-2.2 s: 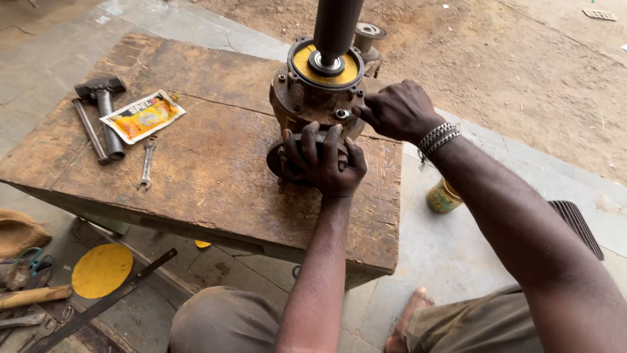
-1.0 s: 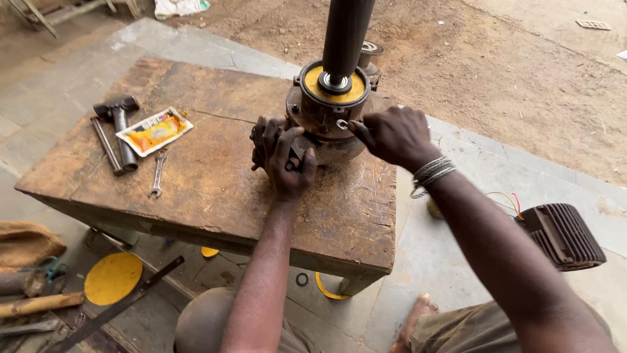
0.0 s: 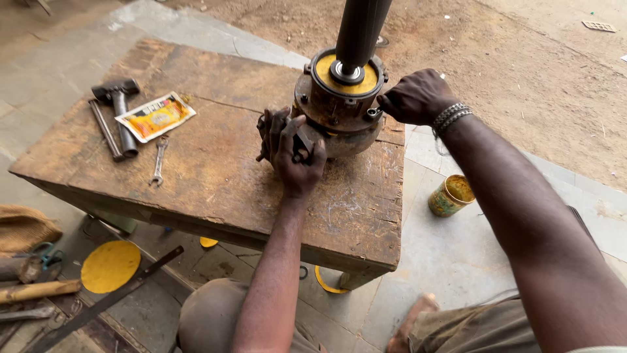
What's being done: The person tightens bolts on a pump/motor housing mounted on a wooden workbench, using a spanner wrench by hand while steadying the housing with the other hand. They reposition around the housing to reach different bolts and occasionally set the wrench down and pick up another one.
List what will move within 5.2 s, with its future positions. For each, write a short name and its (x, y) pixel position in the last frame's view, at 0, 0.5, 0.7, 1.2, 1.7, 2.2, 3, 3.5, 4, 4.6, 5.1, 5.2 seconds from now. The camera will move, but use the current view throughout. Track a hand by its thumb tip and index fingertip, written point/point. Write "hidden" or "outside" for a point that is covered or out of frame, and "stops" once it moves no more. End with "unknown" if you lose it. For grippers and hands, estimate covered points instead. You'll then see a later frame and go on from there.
rusty pump housing with rotor shaft: (342, 98) (328, 95) (326, 95) (323, 93) (345, 89) (339, 91) (342, 96) stops
long silver combination spanner: (384, 107) (426, 78) (391, 102) (390, 110) (384, 112) (384, 112) (391, 112) (391, 109) (390, 110) (394, 118) (390, 109) (390, 108)
left hand: (316, 140)/(302, 117) (396, 88)/(405, 77) (377, 83)/(387, 67) (374, 81)/(390, 62) (339, 86)/(340, 72) (295, 114)/(258, 93) (300, 122)/(262, 113) (334, 146)/(266, 123) (333, 143)/(276, 123) stops
right hand: (375, 99)/(408, 107) (374, 104)/(382, 90) (382, 112)/(400, 104) (372, 121)/(406, 123) (367, 118)/(406, 127) (367, 117)/(408, 124) (378, 116)/(414, 126) (375, 120)/(402, 117) (378, 116)/(397, 116) (371, 122)/(394, 133) (378, 115)/(397, 119) (377, 115)/(396, 117)

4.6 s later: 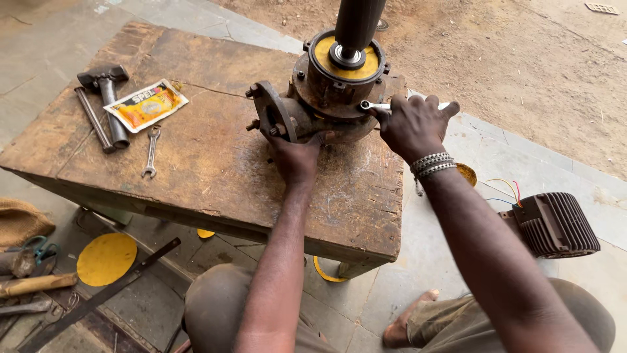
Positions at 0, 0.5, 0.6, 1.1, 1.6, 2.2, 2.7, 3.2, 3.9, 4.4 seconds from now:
long silver combination spanner: (394, 106) (390, 96) (390, 94) (389, 95) (392, 95) (391, 98) (390, 102) (385, 103) (398, 99) (400, 69)
left hand: (330, 131)/(265, 116) (330, 132)/(267, 114) (331, 132)/(268, 115) (332, 133)/(268, 112) (334, 138)/(270, 111) (331, 133)/(265, 112) (330, 132)/(270, 113) (306, 118)/(268, 107) (294, 122)/(267, 109) (291, 123)/(266, 112)
right hand: (371, 110)/(394, 121) (378, 102)/(397, 107) (377, 103)/(396, 104) (381, 104)/(404, 107) (378, 103)/(396, 107) (376, 103)/(399, 109) (385, 108)/(396, 118) (372, 109)/(389, 113) (405, 79)/(405, 105) (392, 58)/(412, 78)

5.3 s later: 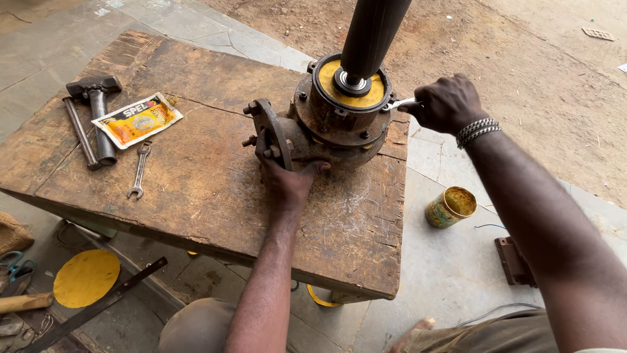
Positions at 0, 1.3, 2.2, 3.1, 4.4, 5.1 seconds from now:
rusty pump housing with rotor shaft: (345, 110) (342, 111) (344, 105) (345, 109) (343, 124) (339, 112)
long silver combination spanner: (410, 101) (397, 90) (407, 100) (410, 107) (415, 88) (422, 118)
left hand: (329, 162)/(262, 133) (328, 167)/(267, 133) (327, 162)/(263, 136) (293, 133)/(265, 126) (343, 184)/(290, 173) (281, 160)/(274, 146)
right hand: (399, 106)/(434, 112) (390, 82)/(421, 95) (392, 106)/(408, 110) (410, 112)/(416, 118) (383, 98)/(390, 100) (381, 116)/(406, 129)

